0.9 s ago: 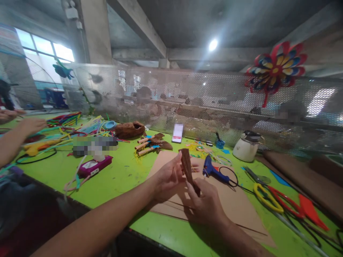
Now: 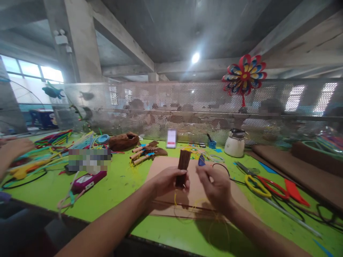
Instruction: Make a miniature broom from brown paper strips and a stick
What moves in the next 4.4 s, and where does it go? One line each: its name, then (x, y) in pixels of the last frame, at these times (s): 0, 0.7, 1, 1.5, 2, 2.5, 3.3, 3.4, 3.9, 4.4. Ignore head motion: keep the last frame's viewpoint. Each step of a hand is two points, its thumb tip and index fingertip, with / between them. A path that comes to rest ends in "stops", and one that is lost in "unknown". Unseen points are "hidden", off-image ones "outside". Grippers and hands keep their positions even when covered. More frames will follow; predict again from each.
folded brown paper strip bundle: (183, 168) (186, 180) (189, 179) (188, 174) (187, 175) (190, 178) (198, 176) (199, 175) (202, 177) (201, 177)
yellow string: (177, 204) (171, 208) (177, 213) (183, 218) (183, 210) (189, 214) (191, 213) (191, 212) (192, 213) (189, 214)
left hand: (186, 173)/(189, 180) (191, 184)/(190, 197) (191, 186)/(199, 191) (190, 178)/(188, 190) (189, 180)/(188, 188) (190, 184)/(188, 191) (192, 177)/(190, 186) (191, 176)/(191, 186) (196, 180)/(191, 187) (198, 180)/(192, 187)
right hand: (199, 171)/(198, 181) (196, 177)/(190, 163) (201, 181)/(192, 163) (216, 152)/(212, 150) (218, 154)/(215, 154) (208, 169)/(207, 173) (221, 149)/(225, 154) (222, 147)/(227, 153) (221, 148)/(229, 155) (220, 150)/(229, 155)

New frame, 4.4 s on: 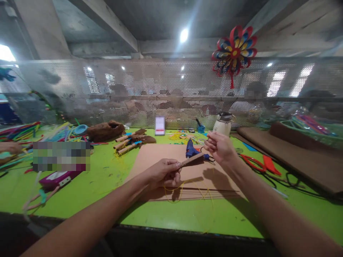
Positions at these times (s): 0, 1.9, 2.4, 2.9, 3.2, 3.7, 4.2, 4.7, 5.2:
folded brown paper strip bundle: (187, 161) (185, 162) (169, 167) (130, 186) (125, 165) (106, 141) (104, 153) (123, 163) (137, 176)
yellow string: (175, 198) (177, 196) (159, 206) outside (126, 247) outside (84, 207) (92, 219) outside
left hand: (183, 164)/(178, 172) (181, 166)/(176, 173) (161, 170)/(154, 181) (118, 199)/(117, 216) (118, 173)/(117, 184) (98, 151)/(96, 158) (96, 160)/(93, 168) (115, 169)/(111, 180) (135, 192)/(138, 195)

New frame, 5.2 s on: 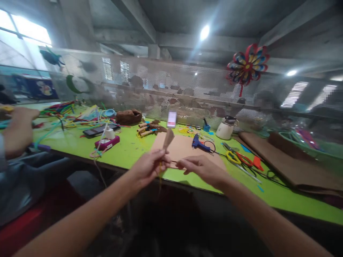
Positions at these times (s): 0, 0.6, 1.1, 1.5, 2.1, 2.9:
folded brown paper strip bundle: (166, 143) (184, 151) (177, 179) (148, 160) (156, 161) (181, 164)
yellow string: (160, 178) (179, 193) (176, 206) (120, 198) (99, 199) hidden
left hand: (164, 152)/(166, 153) (177, 164)/(178, 168) (177, 192)/(174, 193) (132, 167)/(122, 175) (139, 163)/(132, 172) (181, 170)/(176, 169)
right hand: (183, 161)/(179, 169) (182, 159)/(183, 165) (186, 179)/(190, 188) (163, 164)/(167, 168) (172, 162)/(179, 174) (189, 165)/(190, 172)

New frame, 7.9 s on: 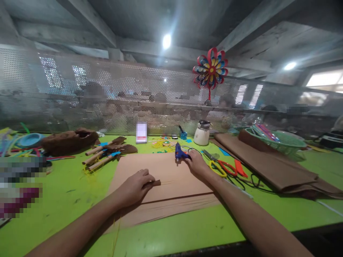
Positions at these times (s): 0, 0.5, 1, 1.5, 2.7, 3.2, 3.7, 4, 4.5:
folded brown paper strip bundle: (152, 183) (152, 184) (154, 188) (158, 182) (156, 180) stops
yellow string: (117, 230) (115, 227) (114, 234) (118, 239) (120, 231) (122, 232) (175, 181) stops
large folded stack of dark brown paper: (263, 163) (263, 163) (263, 163) (263, 163) (263, 163) (267, 161) (253, 144) (252, 143) (261, 145)
left hand: (155, 183)/(155, 184) (155, 183)/(155, 186) (160, 186)/(155, 190) (162, 182)/(161, 185) (161, 180)/(159, 183) stops
right hand: (187, 158)/(187, 157) (169, 162)/(169, 159) (156, 166)/(161, 160) (160, 168)/(162, 164) (195, 160)/(193, 162) (234, 155)/(236, 152) (249, 139)/(252, 141) (253, 140)/(253, 137) (252, 140)/(249, 135)

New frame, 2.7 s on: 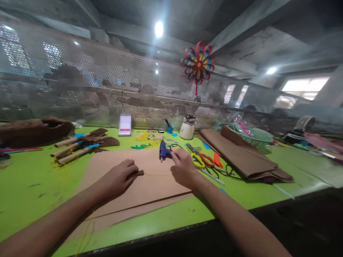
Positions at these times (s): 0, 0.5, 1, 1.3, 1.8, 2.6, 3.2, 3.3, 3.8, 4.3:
folded brown paper strip bundle: (135, 173) (136, 174) (136, 173) (137, 173) (138, 172) (138, 173) (132, 174) (131, 174) (126, 175) (126, 165)
yellow string: (90, 225) (93, 226) (155, 174) (156, 174) (157, 174) (96, 217) (93, 230) (92, 233) (89, 248) (91, 247)
large folded stack of dark brown paper: (240, 153) (240, 155) (232, 140) (231, 139) (238, 141) (245, 149) (240, 145) (236, 146) (190, 154) (190, 154)
small brown paper sheet: hidden hidden (214, 146) (214, 146) (214, 146) (214, 146) (225, 144) (223, 144) (165, 169) (144, 187)
right hand: (176, 154)/(174, 156) (214, 150)/(216, 147) (228, 136)/(231, 137) (231, 137)/(231, 134) (231, 136)/(228, 132) (226, 152)/(229, 151) (229, 142)/(229, 143) (228, 142)/(229, 143) (188, 179)/(186, 181) (158, 203)/(156, 211)

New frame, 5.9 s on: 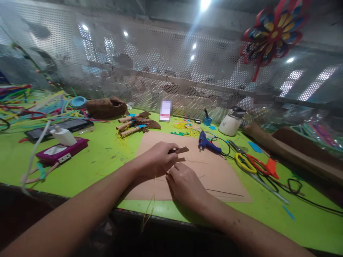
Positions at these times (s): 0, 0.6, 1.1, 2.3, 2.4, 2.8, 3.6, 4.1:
folded brown paper strip bundle: (176, 151) (171, 144) (175, 149) (172, 168) (172, 170) (169, 174) (177, 168) (174, 163)
yellow string: (152, 200) (152, 193) (148, 201) (149, 213) (148, 212) (145, 218) (142, 202) (138, 212)
small brown paper sheet: (201, 175) (191, 168) (201, 175) (184, 167) (184, 167) (185, 171) (194, 170) (188, 174)
left hand: (182, 158)/(184, 157) (172, 148)/(173, 151) (176, 154)/(177, 157) (172, 168)/(172, 168) (172, 170)/(171, 170) (170, 174)/(172, 175) (172, 170)/(174, 171) (177, 164)/(173, 168)
right hand: (170, 175)/(168, 178) (192, 185)/(191, 189) (171, 178)/(170, 181) (191, 183)/(194, 185) (193, 183)/(196, 187) (198, 184)/(201, 191) (195, 186)/(194, 192) (201, 162)/(197, 165)

